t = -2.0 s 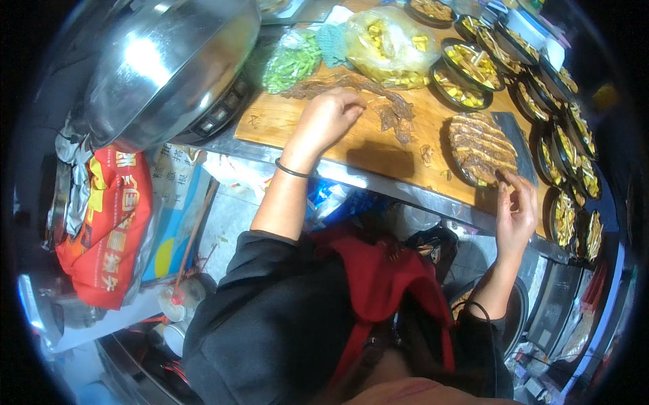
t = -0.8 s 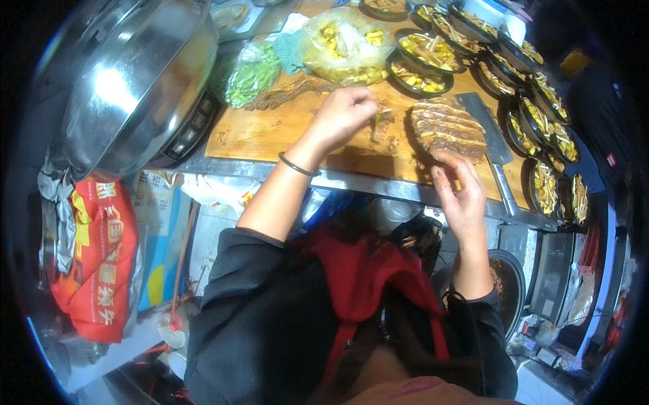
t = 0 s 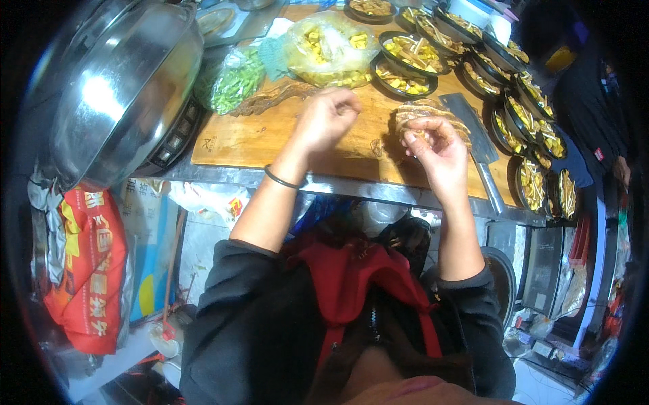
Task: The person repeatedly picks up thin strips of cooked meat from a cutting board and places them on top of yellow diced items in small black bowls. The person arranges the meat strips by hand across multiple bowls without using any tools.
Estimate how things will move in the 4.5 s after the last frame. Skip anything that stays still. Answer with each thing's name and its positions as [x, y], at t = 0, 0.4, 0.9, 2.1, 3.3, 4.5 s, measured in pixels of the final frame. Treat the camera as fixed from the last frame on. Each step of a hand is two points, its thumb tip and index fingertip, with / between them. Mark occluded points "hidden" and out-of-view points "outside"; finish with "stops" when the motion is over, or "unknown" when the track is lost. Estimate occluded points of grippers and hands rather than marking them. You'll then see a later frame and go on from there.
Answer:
small scrap of cooked meat: [380, 131] [388, 135] [395, 141] [424, 149] [434, 160] [444, 160]
left hand: [356, 119]/[360, 110] [377, 124]/[377, 109] [341, 115]/[353, 90] [416, 154]/[410, 147] [418, 163]/[427, 158] [400, 147]/[398, 140]
right hand: [404, 136]/[407, 125] [397, 136]/[398, 115] [400, 139]/[406, 119] [436, 155]/[443, 147] [444, 175]/[443, 166] [466, 188]/[464, 179]

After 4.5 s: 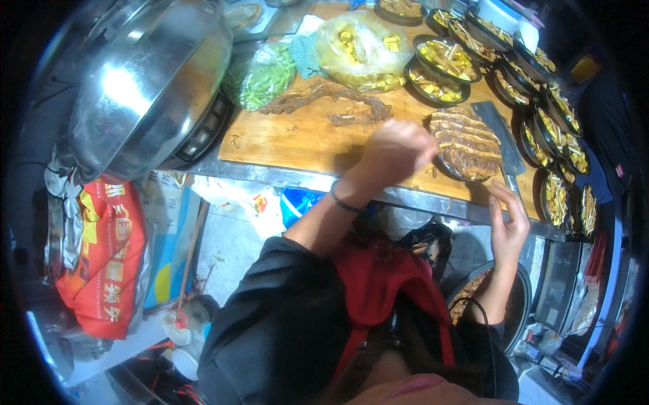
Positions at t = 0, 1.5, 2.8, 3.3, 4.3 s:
steel cleaver: [501, 144] [501, 144] [501, 144] [508, 143] [560, 153]
large piece of cooked meat: hidden [488, 319] [356, 133] [349, 143] [346, 124]
left hand: [432, 154]/[430, 148] [334, 82]/[332, 81] [327, 86]/[342, 83] [339, 138]/[344, 119] [341, 146]/[342, 130]
right hand: [494, 200]/[492, 191] [489, 336]/[485, 334] [381, 98]/[392, 97] [528, 205]/[534, 190] [539, 225]/[547, 209]

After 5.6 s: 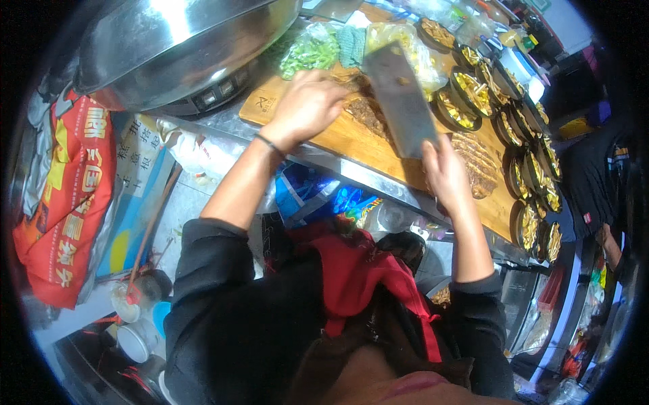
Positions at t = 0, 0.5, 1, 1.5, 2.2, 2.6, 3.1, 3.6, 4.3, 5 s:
steel cleaver: [404, 104] [432, 142] [421, 151] [403, 142] [400, 152] [397, 146] [388, 137] [374, 117] [498, 181] [518, 171]
large piece of cooked meat: [363, 111] [363, 124] [369, 127] [360, 127] [428, 129] [412, 123] [362, 133] [359, 135] [374, 131] [374, 131]
thin strip of cooked meat: hidden hidden hidden hidden hidden hidden hidden hidden [381, 124] [494, 173]
left hand: [329, 102]/[339, 91] [366, 118]/[362, 105] [371, 124]/[368, 105] [355, 129]/[356, 124] [405, 129]/[436, 100] [381, 105]/[394, 78] [344, 123]/[343, 119] [344, 129]/[348, 124] [391, 119]/[382, 112] [493, 182]/[498, 173]
right hand: [416, 141]/[423, 143] [447, 187]/[450, 192] [441, 186]/[451, 187] [421, 198]/[430, 192] [400, 202]/[403, 191] [404, 202]/[406, 191] [413, 196]/[416, 190] [397, 155]/[396, 153] [498, 212]/[505, 209] [488, 186]/[486, 172]

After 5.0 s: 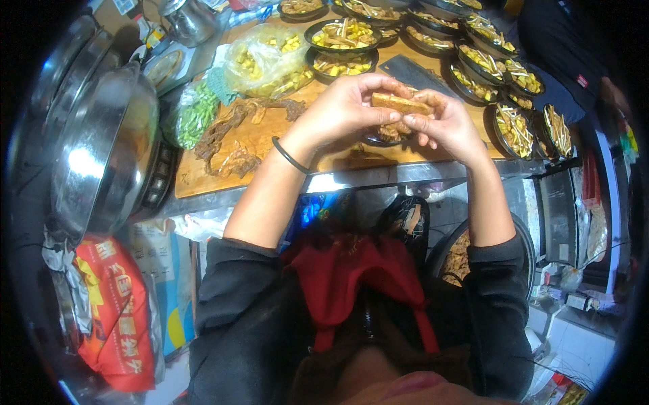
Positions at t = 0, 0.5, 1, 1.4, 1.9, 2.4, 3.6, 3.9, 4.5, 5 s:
thin strip of cooked meat: [402, 103] [407, 152] [405, 144] [398, 133] [400, 132] [400, 132] [395, 129] [395, 130] [394, 132] [390, 132]
left hand: [398, 117]/[404, 101] [379, 160]/[386, 153] [387, 157]/[389, 145] [382, 141]/[378, 132] [374, 156]/[377, 146] [374, 156]/[384, 146] [381, 149]/[381, 141] [378, 154]/[383, 145] [372, 146]/[373, 140] [340, 74]/[341, 74]
right hand: [405, 122]/[401, 107] [423, 156]/[422, 144] [417, 148]/[418, 137] [411, 126]/[417, 120] [422, 137]/[426, 132] [425, 148]/[417, 134] [413, 155]/[399, 139] [414, 155]/[401, 141] [430, 147]/[419, 131] [429, 62]/[404, 74]

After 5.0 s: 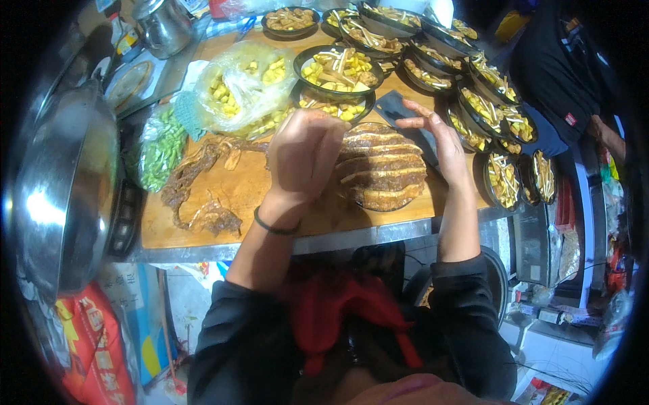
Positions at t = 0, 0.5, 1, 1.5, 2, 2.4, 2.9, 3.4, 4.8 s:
left hand: [338, 128]/[339, 127] [333, 129]/[337, 125] [333, 130]/[336, 125] [330, 129]/[333, 123] [322, 127]/[331, 128] [329, 127]/[335, 124] [397, 204]/[409, 155] [345, 142]/[326, 121] [368, 166]/[335, 119]
right hand: [434, 114]/[401, 120] [435, 116]/[402, 127] [437, 124]/[405, 136] [438, 137]/[407, 146] [450, 152]/[418, 162] [453, 160]/[421, 169] [432, 154]/[421, 134] [415, 150]/[416, 129] [416, 152]/[410, 128]

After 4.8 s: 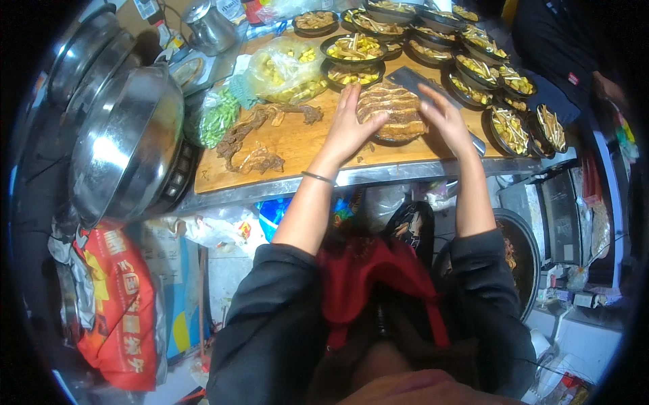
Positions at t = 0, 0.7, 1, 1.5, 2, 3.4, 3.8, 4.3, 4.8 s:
black bowl of sliced meat: [391, 113] [391, 113] [391, 113] [391, 113] [391, 113] [391, 113] [391, 113] [388, 113] [415, 116]
thin strip of cooked meat: [400, 132] [393, 129] [389, 130] [387, 130] [400, 132] [400, 132] [400, 132] [395, 128] [423, 137]
left hand: [383, 113]/[356, 86] [392, 140]/[365, 88] [378, 138]/[364, 109] [365, 120]/[364, 106] [379, 107]/[364, 90] [395, 121]/[391, 91] [359, 83]/[358, 63] [333, 78]/[335, 67] [336, 81]/[339, 70]
right hand: [421, 102]/[417, 88] [400, 135]/[397, 126] [401, 138]/[400, 130] [414, 132]/[407, 126] [406, 97]/[412, 88] [421, 130]/[428, 110] [442, 137]/[447, 125] [421, 140]/[405, 138] [442, 149]/[428, 137]

